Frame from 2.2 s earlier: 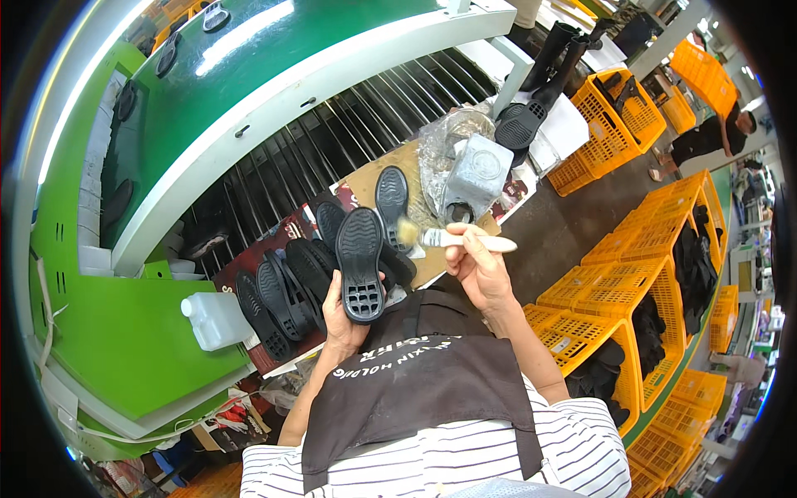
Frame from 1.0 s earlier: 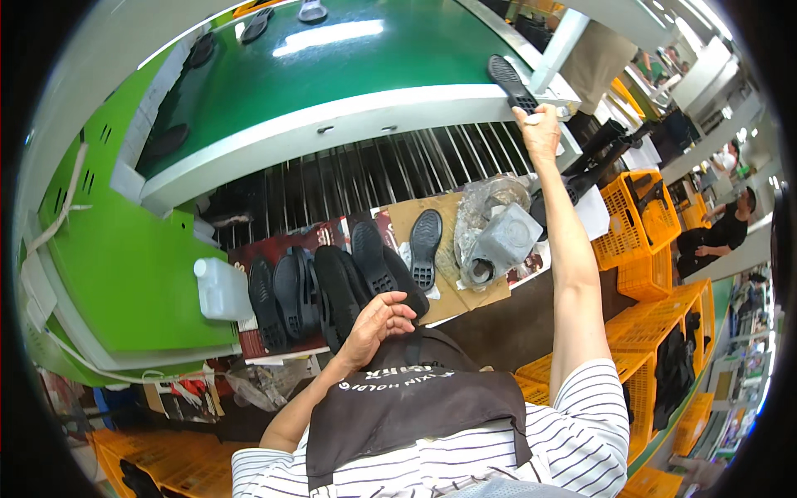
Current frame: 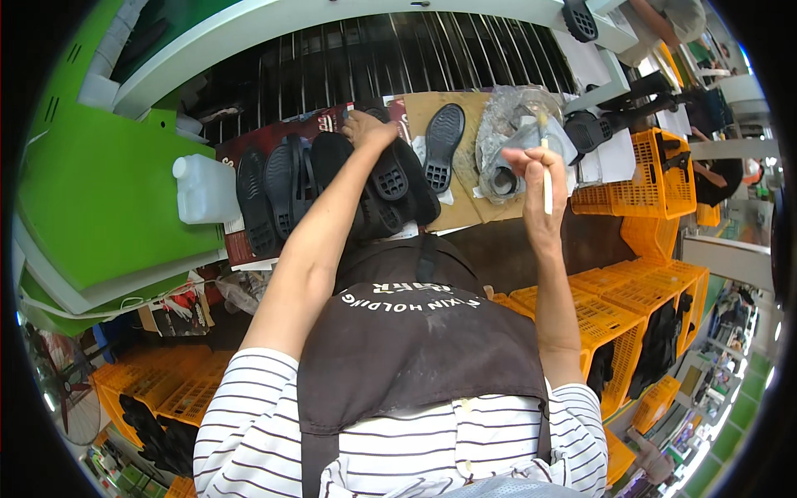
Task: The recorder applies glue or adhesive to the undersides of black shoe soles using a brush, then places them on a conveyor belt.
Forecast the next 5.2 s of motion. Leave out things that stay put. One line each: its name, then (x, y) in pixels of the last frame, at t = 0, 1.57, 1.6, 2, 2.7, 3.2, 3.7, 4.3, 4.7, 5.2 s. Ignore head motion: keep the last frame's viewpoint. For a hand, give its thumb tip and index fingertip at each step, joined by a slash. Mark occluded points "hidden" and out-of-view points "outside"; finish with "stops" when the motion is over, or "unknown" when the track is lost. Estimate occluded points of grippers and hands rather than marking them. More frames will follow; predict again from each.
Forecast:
white-handled glue brush: (545, 159) (530, 196) (527, 196) (527, 211) (511, 204) (475, 207) (520, 160) (486, 173) (472, 189) (467, 206)
black shoe sole: (382, 159) (406, 188) (404, 183) (412, 156) (431, 155) (448, 181) (451, 189) (414, 178) (415, 159) (415, 159)
left hand: (399, 127)/(356, 113) (379, 185)/(419, 202) (374, 177)/(418, 197) (388, 151)/(425, 161) (487, 187)/(471, 116) (484, 203)/(485, 160) (434, 229)/(456, 200) (381, 145)/(436, 181) (379, 129)/(432, 159) (392, 122)/(443, 140)
right hand: (535, 163)/(528, 152) (522, 190)/(520, 194) (520, 192)/(519, 193) (523, 213)/(518, 204) (503, 207)/(510, 196) (462, 200)/(464, 190) (514, 152)/(508, 144) (473, 171)/(464, 162) (454, 187)/(448, 177) (452, 204)/(443, 195)

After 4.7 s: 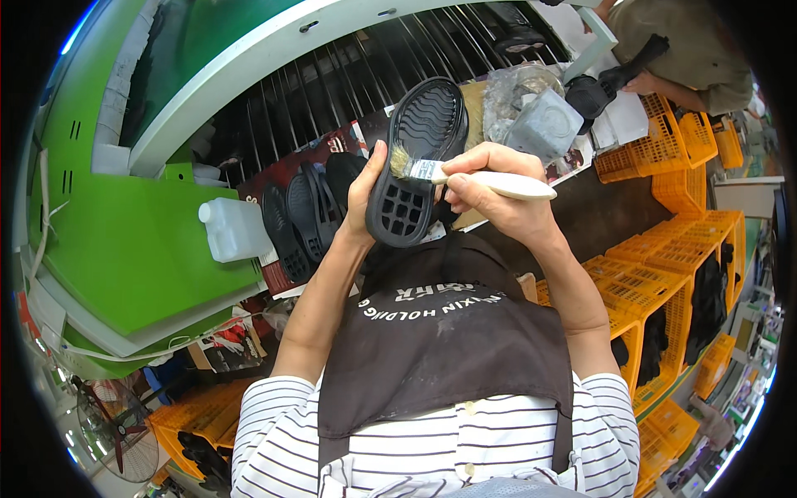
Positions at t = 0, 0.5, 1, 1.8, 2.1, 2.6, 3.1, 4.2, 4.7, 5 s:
white-handled glue brush: (471, 178) (466, 196) (471, 202) (468, 201) (524, 178) (513, 171) (513, 161) (499, 190) (471, 235) (480, 160)
black shoe sole: (416, 162) (414, 163) (432, 197) (441, 229) (421, 202) (430, 206) (437, 202) (418, 190) stops
left hand: (374, 142)/(431, 158) (383, 132)/(434, 138) (430, 157)/(456, 189) (449, 201)/(460, 225) (414, 157)/(449, 204) (401, 159)/(457, 190) (428, 181)/(453, 163) (390, 168)/(434, 181) (388, 161)/(436, 173) (387, 162)/(438, 179)
right hand: (452, 181)/(445, 172) (450, 198)/(441, 190) (468, 212)/(459, 201) (479, 222)/(463, 217) (526, 199)/(513, 192) (508, 186)/(497, 174) (495, 159)/(492, 161) (492, 189)/(478, 181) (464, 241)/(450, 235) (464, 175)/(456, 163)

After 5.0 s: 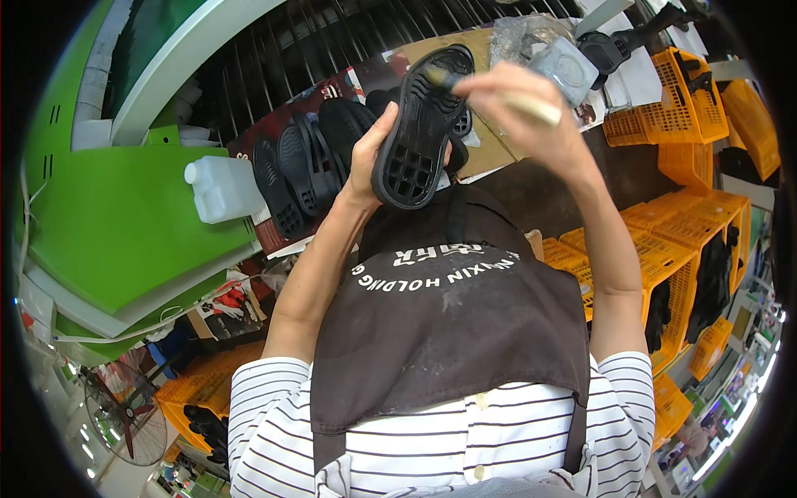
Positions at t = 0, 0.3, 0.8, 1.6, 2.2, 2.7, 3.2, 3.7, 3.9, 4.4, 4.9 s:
white-handled glue brush: (491, 95) (504, 135) (486, 146) (506, 131) (541, 114) (505, 118) (526, 45) outside outside outside outside
black shoe sole: (422, 127) (408, 117) (392, 98) (394, 150) (378, 109) (398, 94) (416, 19) outside stops
left hand: (384, 100)/(442, 119) (372, 100)/(433, 118) (382, 104)/(388, 67) (435, 130)/(407, 90) (426, 135)/(414, 77) (430, 136)/(428, 90) (390, 110)/(394, 75) (406, 155)/(411, 124) (417, 161)/(424, 134) (437, 168)/(443, 152) (423, 170)/(428, 157)
right hand: (473, 111)/(463, 98) (496, 150)/(480, 138) (462, 146)/(459, 142) (479, 121)/(483, 122) (538, 109)/(510, 106) (464, 171)/(483, 116) (475, 89)/(504, 48) outside outside (510, 10)/outside outside

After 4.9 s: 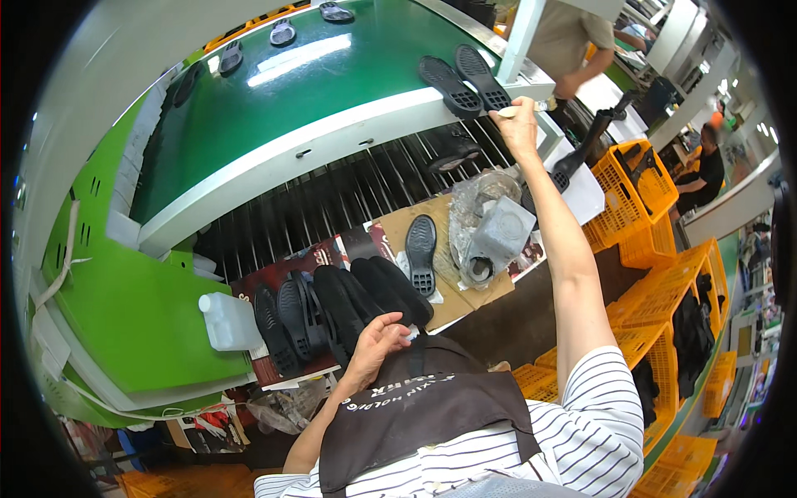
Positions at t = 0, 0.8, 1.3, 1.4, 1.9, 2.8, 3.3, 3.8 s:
white-handled glue brush: (524, 108) (522, 99) (524, 99) (533, 106) (498, 269) (488, 264) (500, 292) (488, 293)
black shoe sole: (293, 319) (293, 319) (293, 319) (293, 319) (293, 319) (302, 312) (338, 285) (386, 277)
left hand: (397, 328)/(400, 317) (406, 325)/(410, 318) (402, 326)/(406, 319) (402, 325)/(406, 317) (399, 314)/(395, 300) (316, 308)/(316, 301) (311, 284)/(350, 288) (363, 277)/(390, 274)
right hand: (491, 112)/(516, 102) (488, 99)/(512, 92) (489, 101)/(515, 94) (496, 104)/(522, 98) (495, 269)/(486, 266) (479, 265)/(485, 265) (488, 284)/(491, 284) (488, 297)/(484, 292)

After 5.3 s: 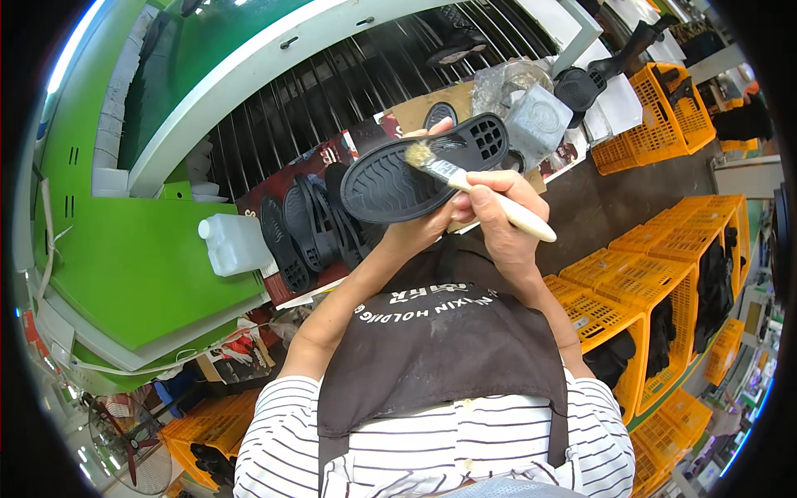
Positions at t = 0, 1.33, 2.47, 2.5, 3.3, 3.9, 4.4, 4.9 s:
white-handled glue brush: (477, 190) (474, 155) (454, 221) (453, 224) (458, 230) (512, 211) (498, 181) (492, 190)
black shoe sole: (421, 171) (414, 193) (405, 201) (407, 205) (421, 254) (397, 218) (408, 233) (405, 217)
left hand: (471, 191)/(445, 135) (370, 157)/(443, 178) (383, 152)/(435, 164) (387, 154)/(439, 171) (445, 249)/(454, 237) (372, 170)/(433, 197) (382, 180)/(439, 200) (381, 185)/(420, 181)
right hand: (474, 189)/(469, 178) (465, 152)/(456, 147) (447, 223)/(435, 217) (449, 226)/(436, 219) (473, 254)/(457, 244) (516, 234)/(501, 223) (489, 188)/(481, 175) (476, 185)/(471, 188)

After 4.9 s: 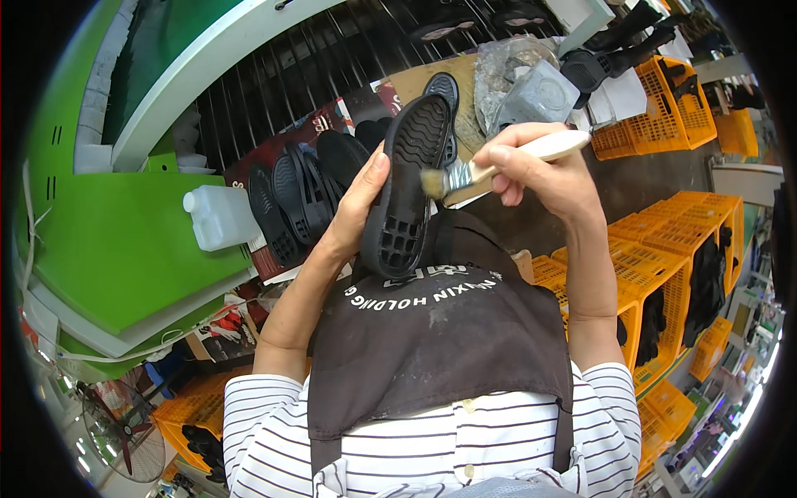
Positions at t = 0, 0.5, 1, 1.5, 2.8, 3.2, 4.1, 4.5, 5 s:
white-handled glue brush: (503, 161) (463, 179) (482, 159) (463, 160) (542, 145) (599, 171) (583, 187) (547, 178) (533, 169)
black shoe sole: (406, 184) (404, 186) (401, 184) (410, 178) (404, 146) outside outside hidden hidden
left hand: (381, 150)/(422, 149) (368, 147)/(429, 169) (361, 150)/(416, 158) (381, 154)/(414, 140) (366, 144)/(419, 144) outside outside (401, 93)/(398, 81) (373, 193)/(321, 170)
right hand: (486, 153)/(479, 157) (461, 202)/(446, 188) (464, 176)/(458, 165) (451, 154)/(445, 165) (544, 156)/(532, 145) (604, 178)/(595, 164) (584, 187)/(576, 177) (548, 177)/(539, 166) (523, 163)/(520, 156)

